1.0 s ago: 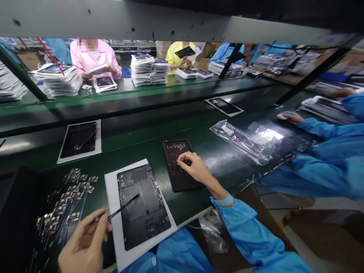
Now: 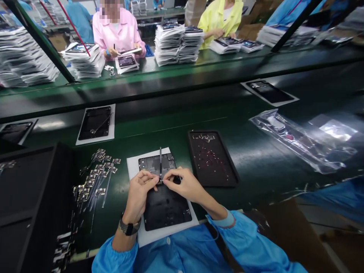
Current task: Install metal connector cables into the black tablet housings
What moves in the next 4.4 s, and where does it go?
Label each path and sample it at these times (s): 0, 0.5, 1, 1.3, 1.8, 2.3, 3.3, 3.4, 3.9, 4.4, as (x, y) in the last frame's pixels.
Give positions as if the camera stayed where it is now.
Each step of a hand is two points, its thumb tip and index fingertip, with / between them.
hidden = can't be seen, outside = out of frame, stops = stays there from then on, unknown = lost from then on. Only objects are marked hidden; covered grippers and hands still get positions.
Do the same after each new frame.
metal connector with black flex cable: (160, 167) (160, 167) (161, 167) (161, 168) (161, 167) (161, 166) (163, 167) (164, 167) (148, 167) (156, 179)
left hand: (159, 179)/(151, 177) (159, 178)/(151, 178) (161, 178)/(153, 180) (159, 178)/(151, 178) (160, 177)/(151, 178) (160, 179)/(153, 179) (163, 180)/(154, 180) (163, 181)/(155, 180) (148, 182)/(142, 176) (157, 196)/(155, 188)
right hand: (164, 181)/(163, 184) (163, 181)/(163, 185) (163, 183)/(163, 188) (165, 181)/(164, 184) (163, 181)/(163, 184) (164, 182)/(163, 185) (163, 184)/(164, 186) (163, 185)/(165, 186) (183, 199)/(185, 201) (182, 194)/(180, 192)

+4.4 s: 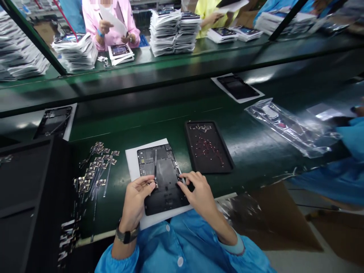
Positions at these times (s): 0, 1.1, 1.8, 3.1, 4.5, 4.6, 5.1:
metal connector with black flex cable: (155, 168) (144, 186) (154, 202) (156, 209) (155, 171) (151, 165) (172, 174)
left hand: (156, 183)/(154, 176) (143, 184)/(139, 178) (153, 186)/(155, 181) (158, 189)/(160, 187) (143, 181)/(136, 178) (149, 184)/(142, 181) (173, 192)/(169, 188)
right hand: (180, 181)/(179, 179) (168, 185)/(168, 188) (157, 184)/(157, 187) (162, 188)/(160, 191) (178, 183)/(177, 187) (177, 186)/(176, 189) (176, 192)/(176, 196)

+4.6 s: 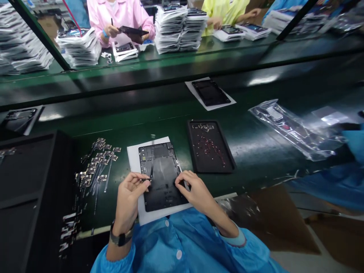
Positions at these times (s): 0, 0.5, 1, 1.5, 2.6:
metal connector with black flex cable: (152, 162) (173, 171) (174, 173) stops
left hand: (150, 180)/(143, 178) (173, 189)/(169, 186) (175, 191)/(171, 189) stops
right hand: (178, 184)/(177, 187) (176, 190)/(176, 194) (176, 191)/(178, 196) (175, 192)/(176, 196) (174, 194)/(177, 197)

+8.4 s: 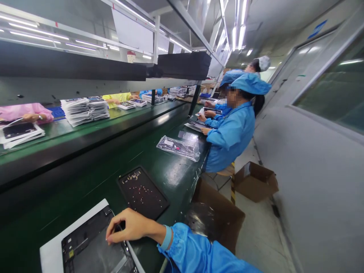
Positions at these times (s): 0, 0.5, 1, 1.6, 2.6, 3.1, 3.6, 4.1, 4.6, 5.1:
right hand: (107, 243)/(107, 242) outside outside (96, 266)/outside (94, 269)/outside (97, 267)/outside (95, 270)/outside outside outside (117, 255)/(120, 261)

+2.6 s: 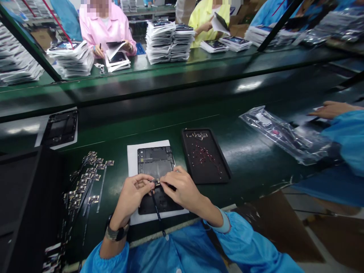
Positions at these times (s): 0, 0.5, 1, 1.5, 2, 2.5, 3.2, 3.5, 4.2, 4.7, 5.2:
metal connector with black flex cable: (156, 206) (157, 207) (156, 208) (152, 213) (151, 218) (144, 203) (152, 176) (154, 175) (168, 176) stops
left hand: (156, 183)/(155, 180) (157, 182)/(156, 181) (157, 184)/(156, 181) (157, 189)/(159, 188) (159, 191)/(160, 189) (137, 183)/(135, 180) (147, 194)/(143, 192) (152, 193)/(148, 191) (167, 193)/(165, 192) (168, 196)/(166, 194) (167, 197)/(166, 196)
right hand: (162, 180)/(160, 185) (163, 180)/(164, 186) (162, 181)/(162, 186) (162, 191)/(161, 193) (162, 195)/(162, 194) (180, 185)/(179, 189) (170, 194)/(169, 197) (170, 192)/(167, 195) (169, 195)/(169, 198) (170, 197)/(170, 201) (169, 198)/(170, 201)

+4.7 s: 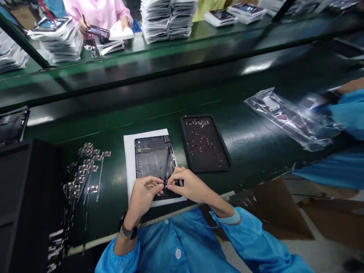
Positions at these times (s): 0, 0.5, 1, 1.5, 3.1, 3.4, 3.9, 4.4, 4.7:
black tablet housing on white sheet: (156, 168) (156, 168) (156, 168) (156, 168) hidden (120, 104) (94, 114) stops
metal connector with black flex cable: hidden hidden hidden hidden hidden hidden hidden (89, 200) (75, 220)
right hand: (168, 185)/(168, 189) (167, 187)/(167, 190) (167, 190)/(169, 191) (168, 190)/(169, 192) (211, 132)/(205, 135) (193, 131)/(194, 133) (197, 130)/(199, 132) (186, 148)/(188, 147) (164, 163)/(166, 166)

